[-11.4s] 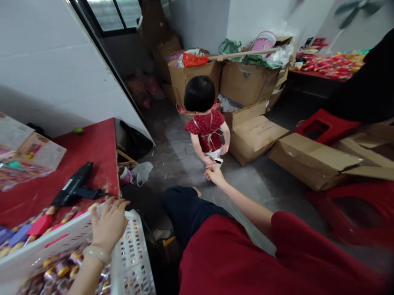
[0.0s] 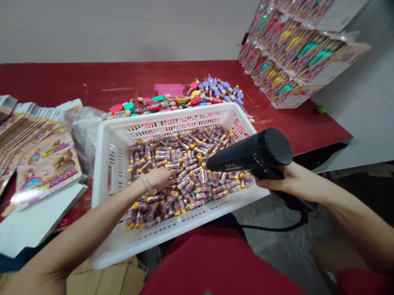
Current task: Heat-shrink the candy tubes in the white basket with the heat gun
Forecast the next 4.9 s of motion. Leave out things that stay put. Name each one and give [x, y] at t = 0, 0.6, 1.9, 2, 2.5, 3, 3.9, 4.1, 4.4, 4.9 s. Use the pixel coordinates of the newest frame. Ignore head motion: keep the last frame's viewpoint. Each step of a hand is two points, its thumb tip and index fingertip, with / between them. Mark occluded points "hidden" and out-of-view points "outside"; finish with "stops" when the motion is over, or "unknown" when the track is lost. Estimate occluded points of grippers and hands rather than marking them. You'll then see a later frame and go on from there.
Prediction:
black heat gun: [262, 157] [262, 167] [269, 179] [269, 187] [280, 198] [275, 192] [283, 180] [271, 177] [290, 166] [260, 171]
left hand: [174, 181]/[179, 170] [174, 178]/[172, 173] [174, 178]/[174, 173] [174, 178]/[173, 173] [175, 178]/[174, 173] [175, 178]/[174, 173] [176, 179]/[175, 174] [173, 175]/[173, 171] [194, 179]/[193, 173] [172, 181]/[172, 178]
right hand: [259, 183]/[263, 177] [262, 192]/[259, 182] [266, 201]/[268, 205] [265, 209]/[265, 206] [267, 222]/[263, 214] [263, 215]/[261, 210] [272, 205]/[276, 200] [263, 204]/[266, 201] [279, 188]/[280, 187] [258, 194]/[256, 191]

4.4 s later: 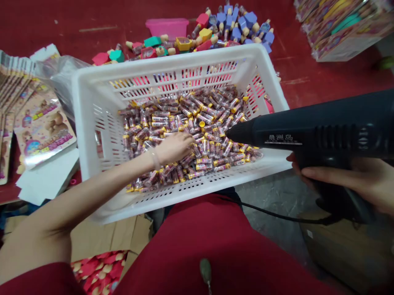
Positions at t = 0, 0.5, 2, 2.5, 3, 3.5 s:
black heat gun: [326, 139] [277, 145] [309, 139] [292, 138] [277, 138] [262, 138]
left hand: [194, 149]/[193, 143] [170, 150]/[170, 147] [173, 133]/[174, 119] [205, 153]/[215, 138] [189, 151]/[199, 142] [163, 133]/[162, 118]
right hand: [300, 167]/[298, 165] [267, 171]/[264, 166] [297, 163]/[292, 159] unknown

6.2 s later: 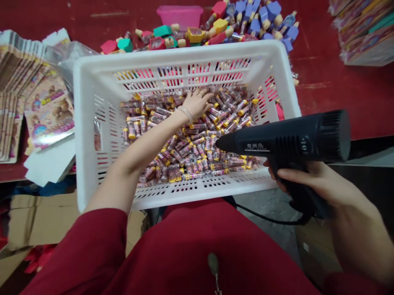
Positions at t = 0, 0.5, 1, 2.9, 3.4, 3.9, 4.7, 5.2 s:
black heat gun: [291, 146] [274, 148] [278, 146] [366, 173] [301, 107] outside [316, 70] hidden
left hand: [212, 105]/[213, 95] [188, 131]/[190, 122] [189, 139]/[191, 133] [204, 154]/[214, 142] [199, 168]/[207, 161] [233, 118]/[232, 116] [225, 162]/[229, 151] [226, 172]/[233, 165]
right hand: [274, 171]/[274, 165] [261, 174]/[262, 165] [268, 172]/[269, 164] [337, 191]/[334, 188] [278, 134]/[276, 129] [348, 103]/[342, 107] [285, 102]/[284, 107] unknown

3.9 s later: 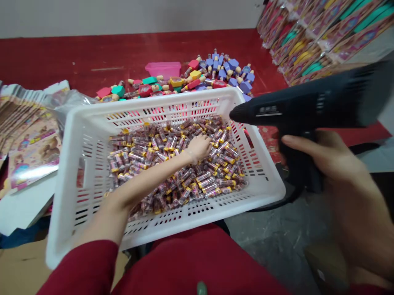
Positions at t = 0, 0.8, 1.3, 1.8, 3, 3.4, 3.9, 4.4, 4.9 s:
black heat gun: [305, 108] [256, 114] hidden hidden [264, 183] [326, 164] [336, 192] [303, 181] [288, 179]
pile of yellow-capped candy tubes: [175, 166] [172, 161] [174, 165] [168, 166] [167, 168] [169, 164] [167, 164] [164, 165] [164, 167]
left hand: [213, 145]/[213, 142] [210, 187]/[213, 175] [213, 197]/[220, 188] [204, 171]/[208, 165] [163, 130]/[167, 126] [208, 159]/[211, 158] [214, 158]/[213, 157] [197, 161]/[201, 149] [182, 145]/[179, 133]
right hand: [278, 139]/[281, 139] [241, 137]/[245, 138] unknown

